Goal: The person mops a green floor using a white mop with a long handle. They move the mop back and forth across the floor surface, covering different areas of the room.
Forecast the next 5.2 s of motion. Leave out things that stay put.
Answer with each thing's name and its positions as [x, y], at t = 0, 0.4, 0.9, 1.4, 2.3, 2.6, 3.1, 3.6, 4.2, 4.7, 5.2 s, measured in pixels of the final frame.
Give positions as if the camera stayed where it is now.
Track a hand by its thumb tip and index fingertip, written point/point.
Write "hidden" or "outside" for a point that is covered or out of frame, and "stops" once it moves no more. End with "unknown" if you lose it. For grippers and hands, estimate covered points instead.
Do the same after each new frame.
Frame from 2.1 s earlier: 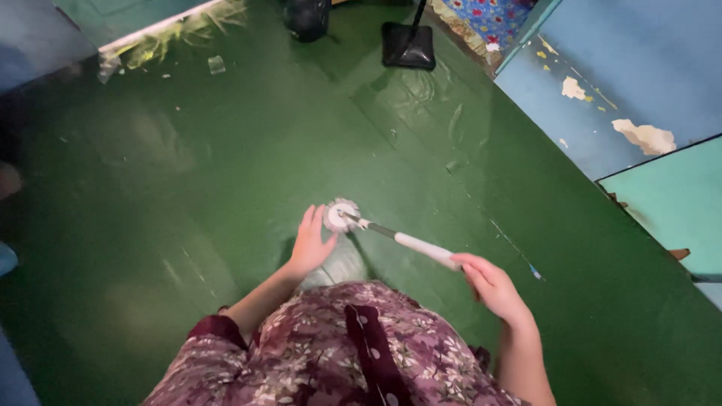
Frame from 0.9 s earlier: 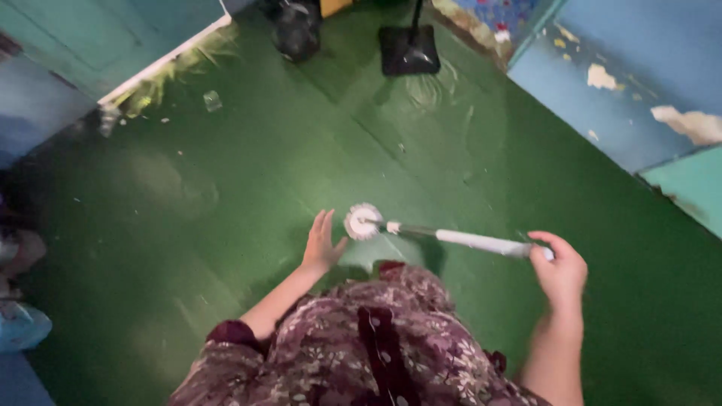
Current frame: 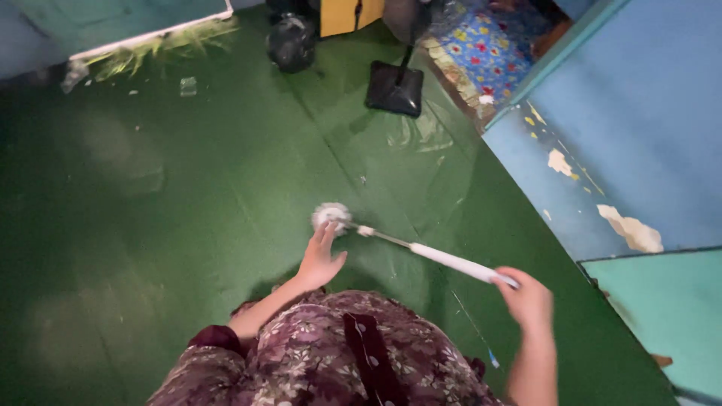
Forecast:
white long-handled mop: [404, 244] [389, 205] [345, 192] [379, 228] [395, 245] [397, 245] [366, 211] [333, 236] [305, 152] [292, 180] [309, 219]
left hand: [346, 254]/[336, 221] [338, 250]/[330, 217] [349, 237]/[345, 205] [343, 230]/[339, 198] [339, 269]/[327, 238] [353, 272]/[339, 240] [302, 299]/[283, 272] [281, 282]/[263, 252] [255, 279]/[220, 263] [242, 254]/[213, 230] [223, 260]/[204, 230]
right hand: [495, 285]/[498, 276] [452, 240]/[453, 234] [387, 247]/[384, 239] [451, 279]/[440, 263] [480, 312]/[469, 294] [479, 282]/[472, 269] [399, 268]/[398, 254] [400, 285]/[398, 270] [347, 164]/[345, 152] [332, 227]/[325, 221] [363, 260]/[353, 252]

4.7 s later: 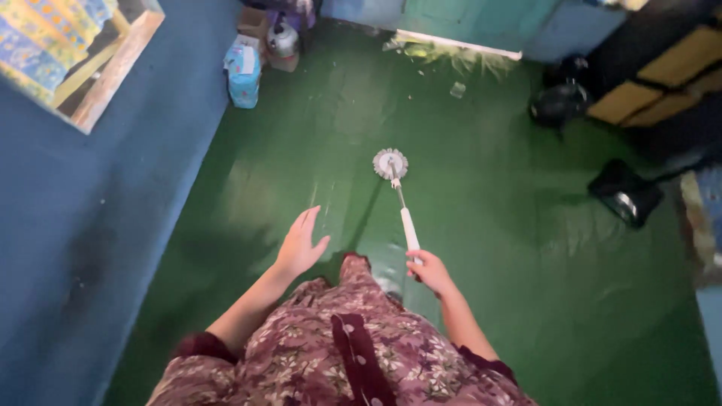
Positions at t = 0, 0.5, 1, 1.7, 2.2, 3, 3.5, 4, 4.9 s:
white long-handled mop: [402, 203] [395, 247] [403, 199] [435, 151] [392, 184] [349, 215] [346, 182] [350, 207] [381, 218]
left hand: [326, 239]/[319, 207] [311, 233]/[313, 202] [305, 240]/[302, 209] [351, 258]/[337, 229] [330, 238]/[330, 205] [296, 231]/[306, 200] [306, 241]/[315, 209] [306, 239]/[312, 208] [300, 235]/[301, 206]
right hand: [408, 265]/[406, 255] [418, 318]/[413, 304] [424, 243]/[419, 236] [429, 194]/[430, 189] [382, 240]/[379, 235] [359, 289]/[351, 277] [351, 245]/[349, 237] [379, 263]/[371, 246] [426, 266]/[425, 252]

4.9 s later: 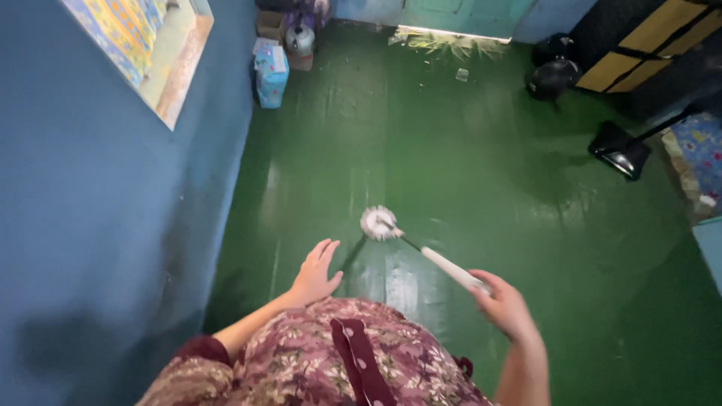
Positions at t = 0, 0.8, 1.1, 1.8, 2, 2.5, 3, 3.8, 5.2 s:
white long-handled mop: [419, 247] [415, 255] [416, 251] [410, 174] [407, 174] [384, 214] [369, 315] [367, 187] [365, 296]
left hand: [340, 273]/[337, 243] [329, 271]/[329, 237] [334, 263]/[330, 229] [323, 295]/[304, 266] [309, 316]/[287, 286] [286, 305]/[276, 270] [313, 304]/[329, 277] [300, 289]/[297, 255] [315, 293]/[325, 263]
right hand: [472, 292]/[468, 276] [430, 318]/[426, 305] [448, 318]/[446, 298] [427, 204]/[424, 201] [416, 216]/[413, 214] [389, 273]/[388, 269] outside/[415, 387] [389, 222]/[388, 215] [431, 357]/[428, 353]

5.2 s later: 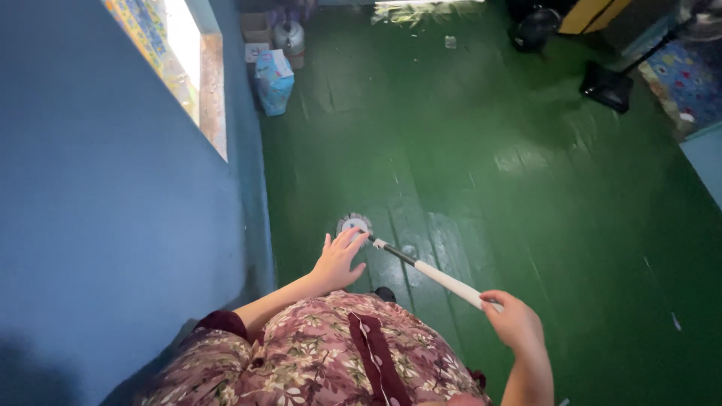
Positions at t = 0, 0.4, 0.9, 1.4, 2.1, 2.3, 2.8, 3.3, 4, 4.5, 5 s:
white long-handled mop: [411, 261] [377, 188] [356, 193] [374, 250] [353, 194] [354, 193] [368, 206] [418, 240] [518, 341] [491, 232] [521, 273]
left hand: [363, 264]/[367, 235] [347, 272]/[343, 240] [331, 285]/[317, 254] [347, 276]/[337, 244] [359, 264]/[355, 232] [356, 268]/[351, 237] [353, 278]/[340, 248] [388, 283]/[390, 251] [444, 334]/[457, 304] [491, 319]/[501, 286] [472, 305]/[480, 274]
right hand: [486, 305]/[481, 303] [413, 220]/[413, 215] [365, 232]/[357, 222] [431, 268]/[412, 246] [397, 240]/[389, 238] [389, 230]/[380, 225] [400, 243]/[394, 240] [485, 284]/[481, 278] outside [516, 279]/[512, 273] [599, 336]/[601, 327]

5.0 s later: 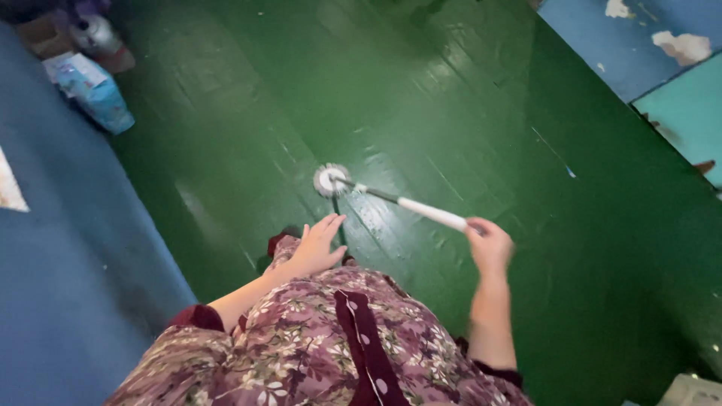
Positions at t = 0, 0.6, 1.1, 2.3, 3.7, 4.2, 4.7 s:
white long-handled mop: [393, 198] [404, 235] [341, 178] [352, 218] [341, 218] [326, 211] [316, 167]
left hand: [345, 249]/[346, 216] [350, 238]/[357, 205] [351, 228]/[358, 196] [381, 235]/[387, 222] [371, 242]/[384, 245] [359, 229]/[368, 228] [351, 192]/[353, 191]
right hand: [468, 232]/[468, 224] [480, 287]/[478, 273] [386, 215]/[384, 208] [369, 250]/[355, 253] [390, 273]/[374, 266] [347, 269]/[329, 264] [349, 229]/[337, 222]

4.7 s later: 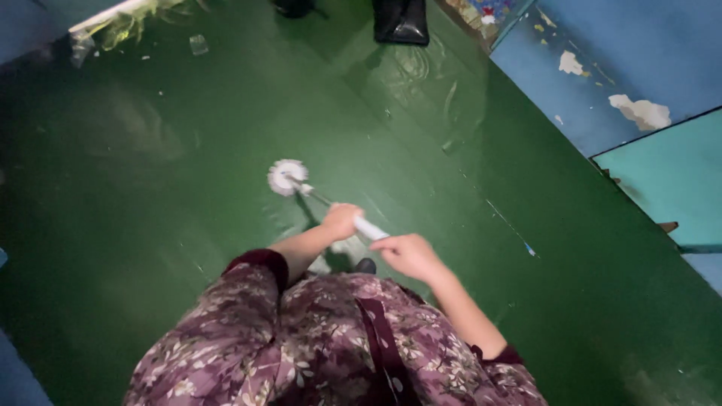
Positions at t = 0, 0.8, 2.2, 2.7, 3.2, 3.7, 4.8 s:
white long-handled mop: [329, 204] [360, 205] [326, 185] [428, 226] [393, 194] [341, 165] [362, 161]
left hand: [358, 225]/[359, 224] [384, 231]/[393, 226] [354, 206]/[354, 205] [460, 255]/[460, 247] [433, 226]/[428, 218] [365, 187]/[364, 185] [390, 187]/[397, 182]
right hand: [380, 256]/[367, 252] [405, 266]/[390, 265] [379, 230]/[375, 224] [509, 274]/[492, 256] [474, 245]/[464, 236] [394, 229]/[386, 219] [422, 212]/[413, 197]

